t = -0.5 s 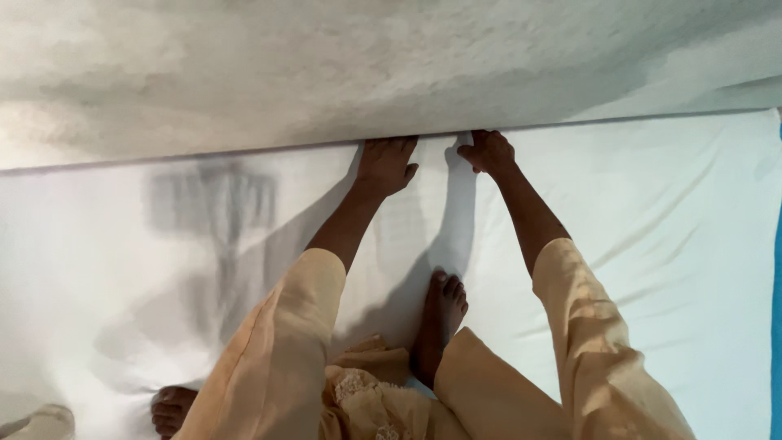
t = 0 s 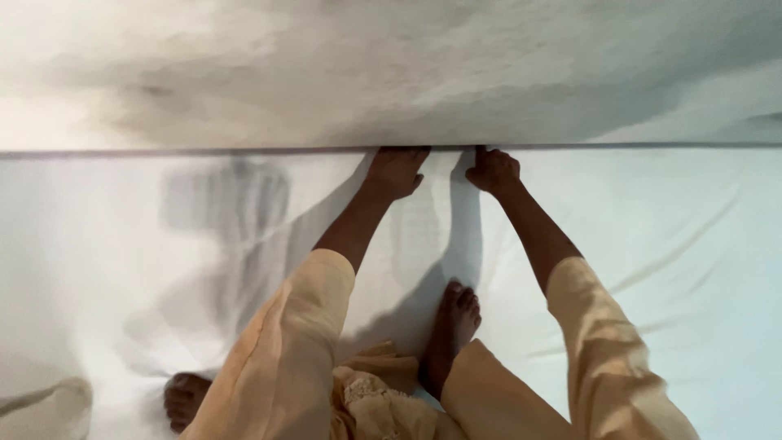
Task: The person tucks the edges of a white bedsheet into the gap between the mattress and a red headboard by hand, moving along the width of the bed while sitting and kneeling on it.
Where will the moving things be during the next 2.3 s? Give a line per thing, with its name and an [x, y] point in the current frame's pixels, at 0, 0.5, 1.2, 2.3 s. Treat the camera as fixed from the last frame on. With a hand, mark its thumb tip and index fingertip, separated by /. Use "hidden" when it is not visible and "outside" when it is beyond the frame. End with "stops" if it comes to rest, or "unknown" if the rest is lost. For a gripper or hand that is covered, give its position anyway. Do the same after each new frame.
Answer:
white bedsheet: [409, 259] [383, 242] [340, 240] [280, 217]
left hand: [421, 179]/[423, 145] [365, 167]/[362, 128] [256, 141]/[258, 97] [131, 145]/[93, 104]
right hand: [474, 175]/[480, 147] [407, 154]/[410, 157] [294, 139]/[283, 97] [182, 131]/[135, 93]

